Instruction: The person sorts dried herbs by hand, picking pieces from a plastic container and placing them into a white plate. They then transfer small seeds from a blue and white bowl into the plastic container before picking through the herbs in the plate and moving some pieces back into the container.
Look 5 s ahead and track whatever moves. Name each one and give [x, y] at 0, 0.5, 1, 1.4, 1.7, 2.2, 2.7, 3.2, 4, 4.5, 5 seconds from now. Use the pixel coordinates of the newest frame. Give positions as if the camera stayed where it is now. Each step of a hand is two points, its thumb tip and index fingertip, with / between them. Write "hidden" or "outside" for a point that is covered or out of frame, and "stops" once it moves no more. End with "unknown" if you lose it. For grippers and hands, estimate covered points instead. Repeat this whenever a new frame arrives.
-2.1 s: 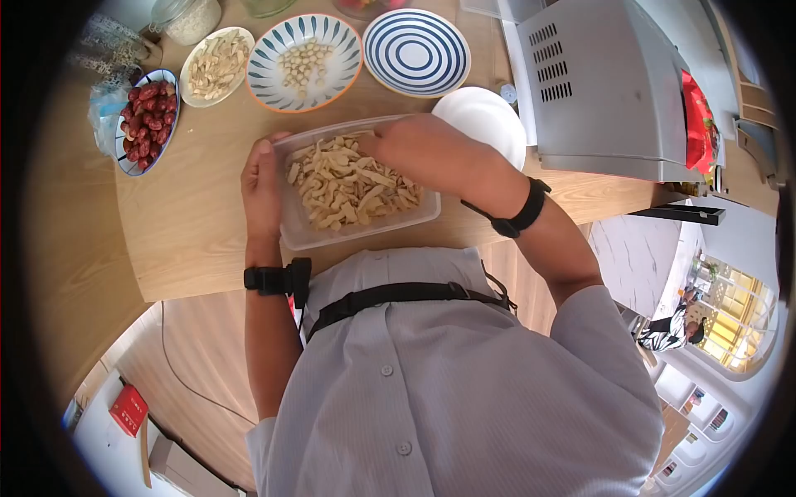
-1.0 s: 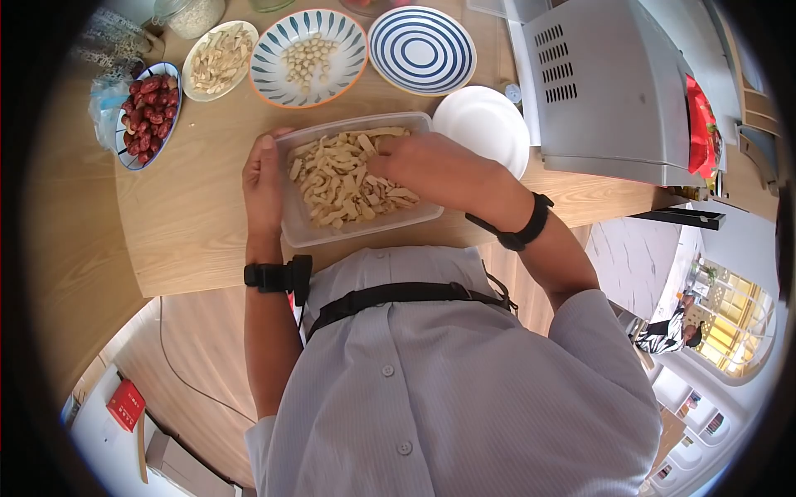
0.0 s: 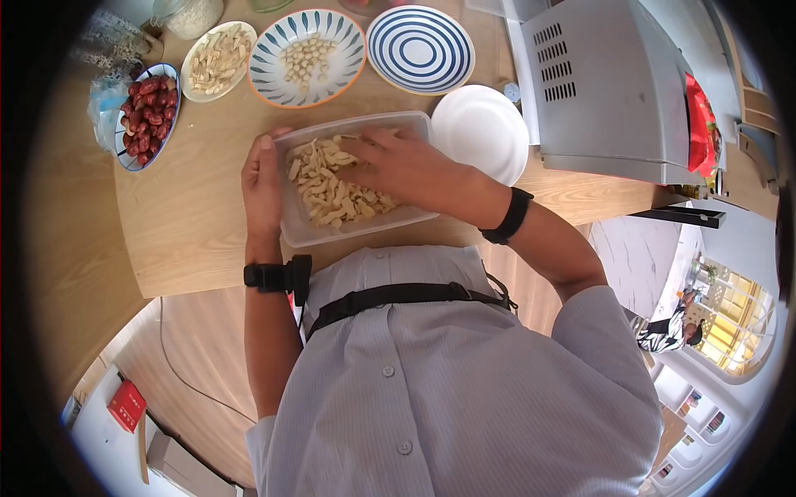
right hand: [381, 180]/[347, 173] [387, 161]/[364, 155] [370, 189]/[347, 173] [374, 173]/[363, 167] [379, 166]/[361, 160] [362, 170]/[346, 152] [377, 172]/[358, 157] [402, 174]/[356, 165] [391, 171]/[374, 169] [398, 175]/[364, 169] [401, 173]/[373, 165]

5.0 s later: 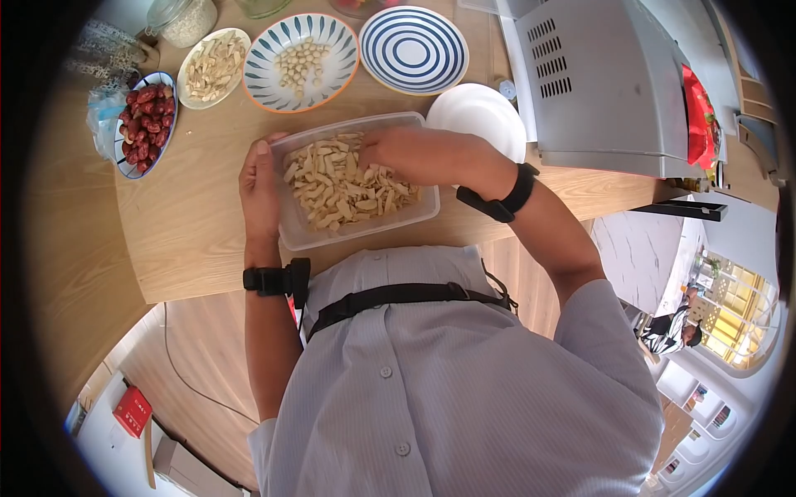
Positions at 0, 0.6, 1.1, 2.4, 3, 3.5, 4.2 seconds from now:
bunch of dried herb slices: hidden hidden hidden [367, 160] [396, 124] [462, 121] [474, 141]
right hand: [397, 174]/[369, 167] [400, 176]/[367, 165] [387, 169]/[375, 165] [375, 170]/[358, 160] [388, 141]/[380, 132] [455, 126]/[448, 118] [473, 148]/[466, 141]

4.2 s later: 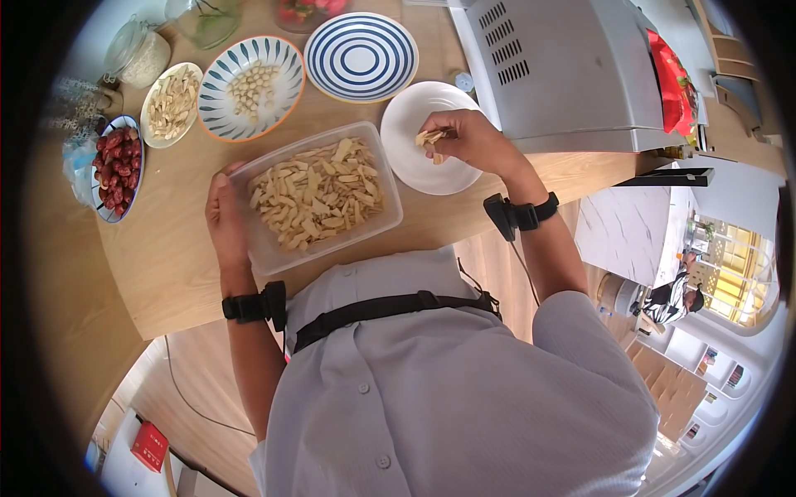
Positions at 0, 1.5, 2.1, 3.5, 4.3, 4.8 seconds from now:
right hand: [431, 149]/[422, 142] [458, 121]/[450, 112] [349, 208]/[299, 200] [307, 211]/[297, 212] [309, 194]/[299, 183] [302, 190]/[302, 183]

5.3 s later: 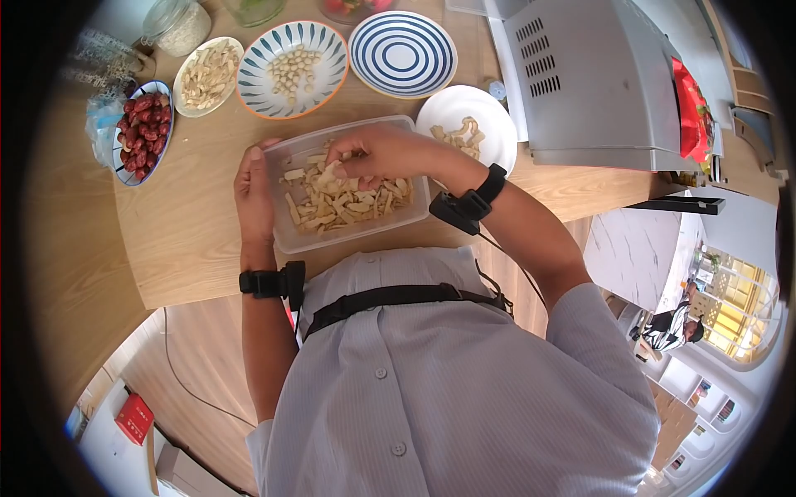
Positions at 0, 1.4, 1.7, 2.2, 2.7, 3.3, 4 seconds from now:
bunch of dried herb slices: [335, 174] [473, 140] [474, 137] [477, 135] [473, 135] hidden hidden
right hand: [335, 172]/[334, 171] [483, 151]/[462, 135] [487, 146]/[465, 132] [497, 140]/[480, 124] [505, 135]/[489, 121] [443, 140]/[428, 124] [359, 200]/[327, 201]

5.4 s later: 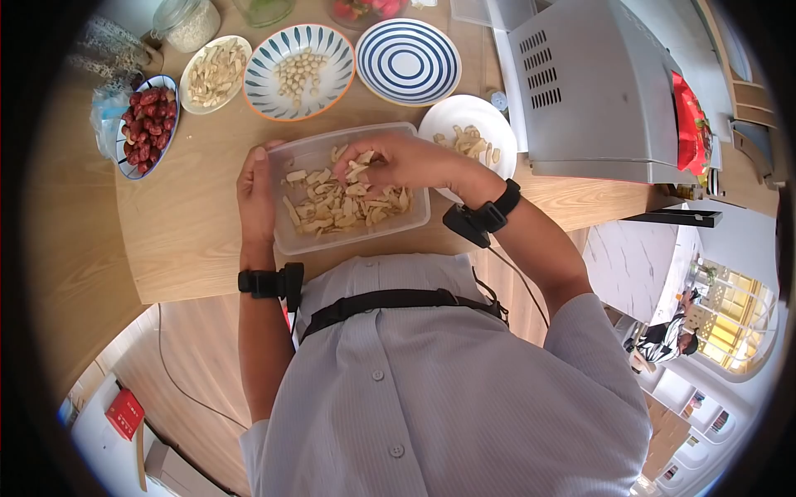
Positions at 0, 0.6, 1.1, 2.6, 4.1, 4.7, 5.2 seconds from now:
bunch of dried herb slices: [358, 168] [360, 174] [359, 172] [402, 154] hidden hidden hidden
right hand: [364, 179]/[341, 175] [351, 163]/[339, 175] [354, 164]/[338, 173] [395, 152]/[378, 149] [412, 185]/[380, 158] [386, 181]/[364, 178] [385, 172]/[374, 170]

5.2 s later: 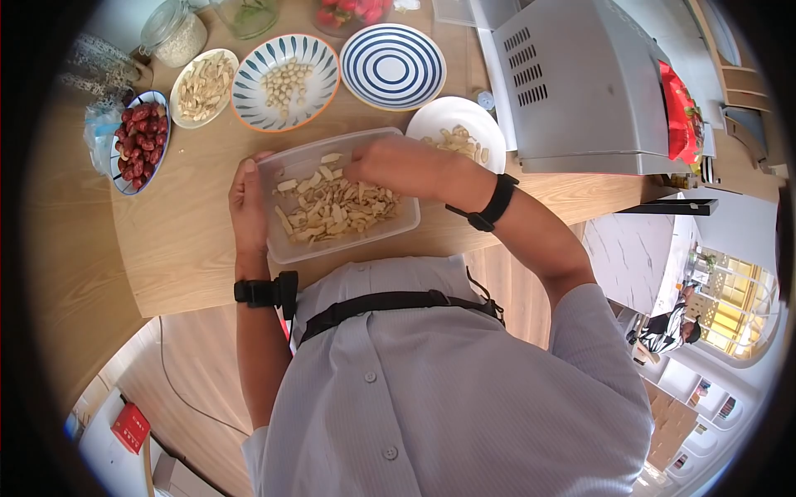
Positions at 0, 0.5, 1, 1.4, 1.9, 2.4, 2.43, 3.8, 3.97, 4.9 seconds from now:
right hand: [373, 178]/[362, 176] [367, 187]/[355, 181] [358, 182]/[352, 181] [361, 173]/[351, 176] [358, 165]/[349, 166] [374, 160]/[359, 160] [376, 159]/[360, 159] [380, 181]/[373, 178] [378, 176]/[371, 173] [374, 164]/[361, 159]

